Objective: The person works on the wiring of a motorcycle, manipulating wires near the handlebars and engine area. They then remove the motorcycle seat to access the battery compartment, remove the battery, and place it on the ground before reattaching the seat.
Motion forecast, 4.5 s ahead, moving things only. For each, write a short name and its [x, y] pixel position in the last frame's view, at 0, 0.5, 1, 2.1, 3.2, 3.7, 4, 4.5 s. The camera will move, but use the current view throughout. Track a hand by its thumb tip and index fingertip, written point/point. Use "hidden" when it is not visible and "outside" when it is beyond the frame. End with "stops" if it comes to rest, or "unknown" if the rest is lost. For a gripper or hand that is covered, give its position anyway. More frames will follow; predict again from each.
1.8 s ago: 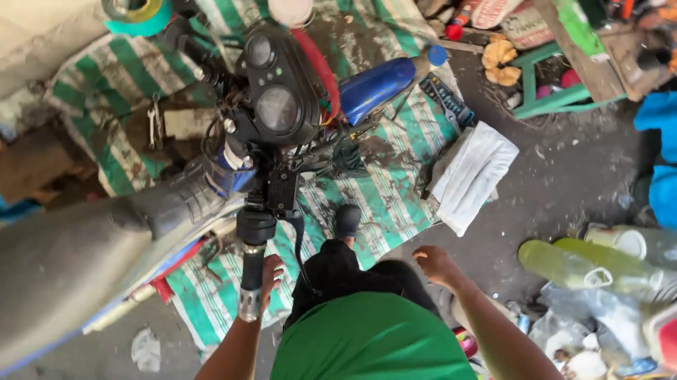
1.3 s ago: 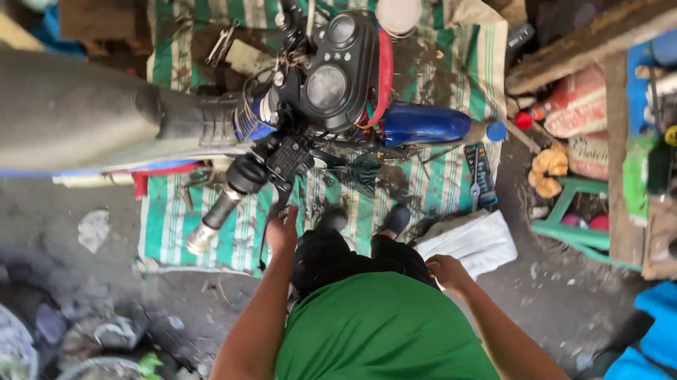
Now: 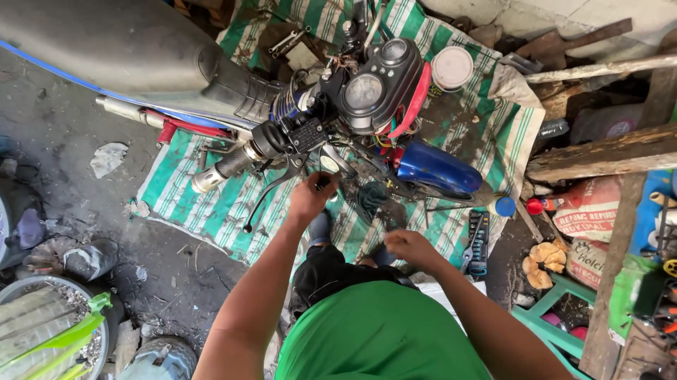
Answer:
headlight bulb in black socket: [327, 187] [336, 196] [310, 197] [295, 197] [298, 187] [295, 181] [292, 181] [290, 191]
left hand: [341, 186]/[333, 180] [336, 173]/[339, 178] [237, 218]/[242, 210] outside outside outside outside outside/[313, 5]
right hand: [386, 245]/[384, 238] [342, 185]/[349, 180] [321, 196]/[328, 192] [313, 208]/[316, 206] [312, 200]/[314, 201] [306, 199]/[308, 197] [303, 199]/[305, 197] [308, 205]/[310, 202]

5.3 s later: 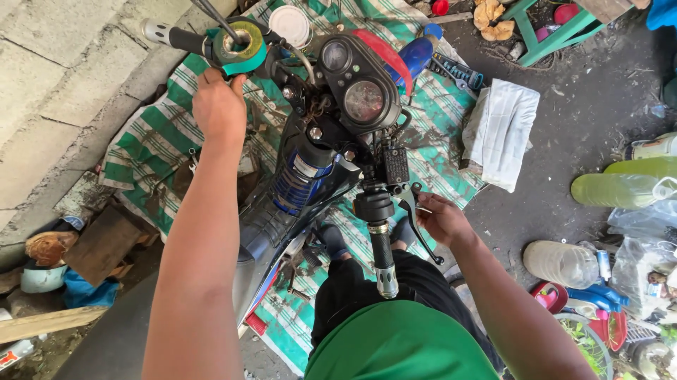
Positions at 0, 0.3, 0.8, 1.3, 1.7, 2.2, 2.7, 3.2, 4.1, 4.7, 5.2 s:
headlight bulb in black socket: [420, 207] [418, 210] [431, 228] [423, 219] [416, 206] [403, 170] [393, 155] [393, 155] hidden hidden hidden
bunch of yellow and green wires: hidden hidden hidden hidden hidden hidden hidden hidden [319, 74] [316, 74] [308, 59]
left hand: [243, 76]/[217, 78] [243, 80]/[211, 79] [322, 264]/[315, 264] [362, 318]/[354, 316] [386, 306]/[384, 303] [403, 264]/[403, 262] [448, 204]/[461, 209] [448, 199]/[448, 208] [461, 161]/[479, 165] [485, 170]/[498, 172] [474, 157]/[489, 159]
right hand: [420, 196]/[421, 196] [420, 198]/[417, 197] [411, 199]/[409, 193] [402, 199]/[402, 192] [397, 193]/[397, 189] [405, 179]/[387, 171] [436, 97]/[434, 105] [406, 82]/[407, 95] [392, 58]/[383, 64] [328, 86]/[314, 83] [307, 59]/[310, 64]

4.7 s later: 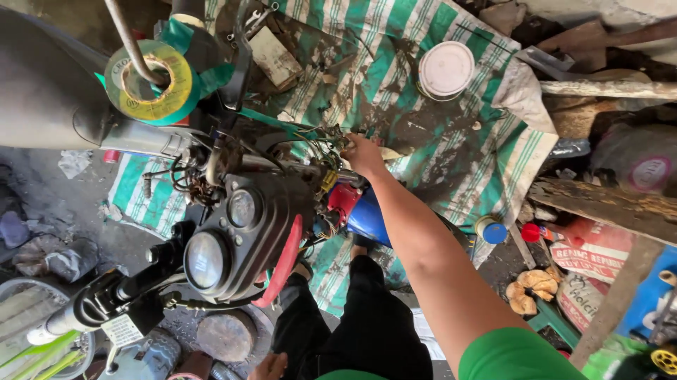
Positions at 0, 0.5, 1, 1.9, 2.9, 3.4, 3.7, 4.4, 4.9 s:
bunch of yellow and green wires: [332, 141] [339, 128] [370, 135] [383, 172] [394, 171] [392, 168] stops
left hand: [285, 355]/[287, 368] [295, 340]/[298, 355] [338, 307]/[338, 314] [351, 355]/[363, 340] [204, 65]/[220, 57] [204, 64]/[213, 50] [205, 60]/[208, 44] [210, 58]/[196, 38] [151, 35]/[197, 18]
right hand: [343, 153]/[346, 133] [360, 120]/[361, 124] [415, 137]/[417, 146] [441, 188]/[442, 194] [453, 184]/[443, 192] [460, 182]/[451, 193] stops

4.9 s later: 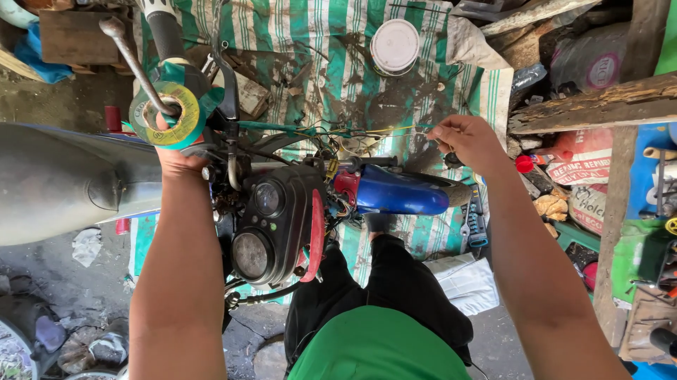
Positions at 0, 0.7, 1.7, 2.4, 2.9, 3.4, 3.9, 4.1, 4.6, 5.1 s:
bunch of yellow and green wires: [372, 131] [371, 128] [369, 130] [368, 130] [369, 129] [370, 129] [372, 129] [372, 128] [365, 135] [349, 135]
left hand: [146, 90]/[176, 66] [123, 89]/[172, 67] [167, 96]/[166, 97] [164, 117]/[164, 118] [164, 98]/[167, 98] [163, 91]/[158, 93] [162, 106]/[158, 102] [160, 106]/[157, 102] [167, 141]/[166, 136] [163, 301]/[156, 292]
right hand: [436, 127]/[431, 139] [434, 124]/[430, 135] [429, 128]/[427, 137] [429, 127]/[425, 137] [432, 127]/[429, 135] [431, 127]/[427, 135] [432, 128]/[430, 136] [433, 128]/[431, 135] [422, 134]/[417, 144] [396, 138]/[397, 135]

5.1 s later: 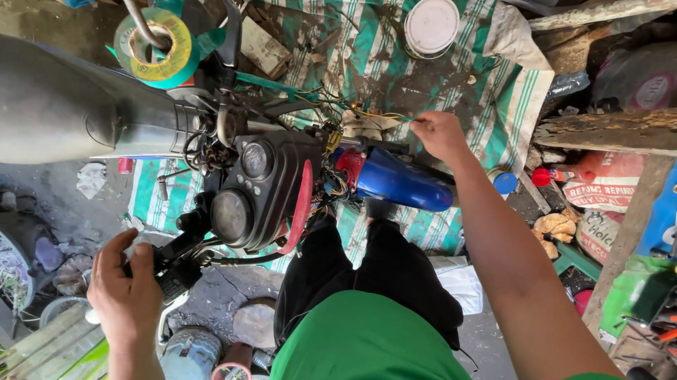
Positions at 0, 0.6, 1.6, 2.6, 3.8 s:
bunch of yellow and green wires: [362, 112] [342, 111] [330, 109] stops
left hand: [139, 246]/[134, 235] [133, 250]/[143, 240] [143, 167]/[139, 151] [180, 67]/[173, 66] [147, 166]/[161, 163]
right hand: [411, 124]/[412, 121] [380, 119]/[379, 122] [372, 139]/[371, 143] [410, 194]/[409, 198] [407, 204]/[404, 212]

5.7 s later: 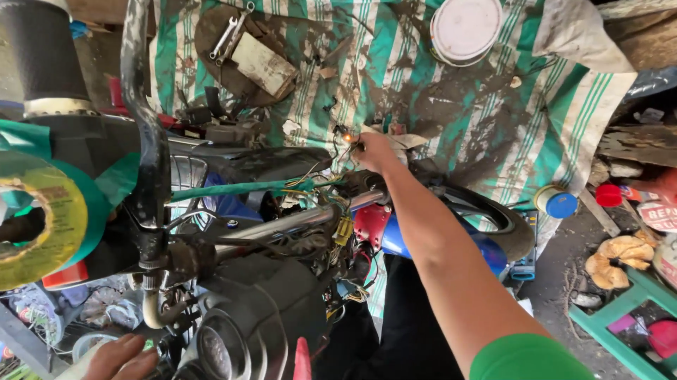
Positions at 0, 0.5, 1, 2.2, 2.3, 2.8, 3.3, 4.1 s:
bunch of yellow and green wires: [330, 156] [357, 156] [385, 164] [408, 162] [406, 167] [394, 180] [406, 184] [403, 210]
small amber bulb with wire leads: hidden hidden hidden [455, 227] [461, 242] [480, 266] [516, 297] outside
left hand: outside/[155, 351] [176, 356]/[174, 333] unknown
right hand: [351, 152]/[353, 146] [414, 141]/[397, 143] [464, 148]/[442, 150] [504, 150]/[489, 153] [492, 166]/[481, 170] [476, 195]/[458, 199] [490, 205]/[467, 204] [485, 243]/[449, 228]

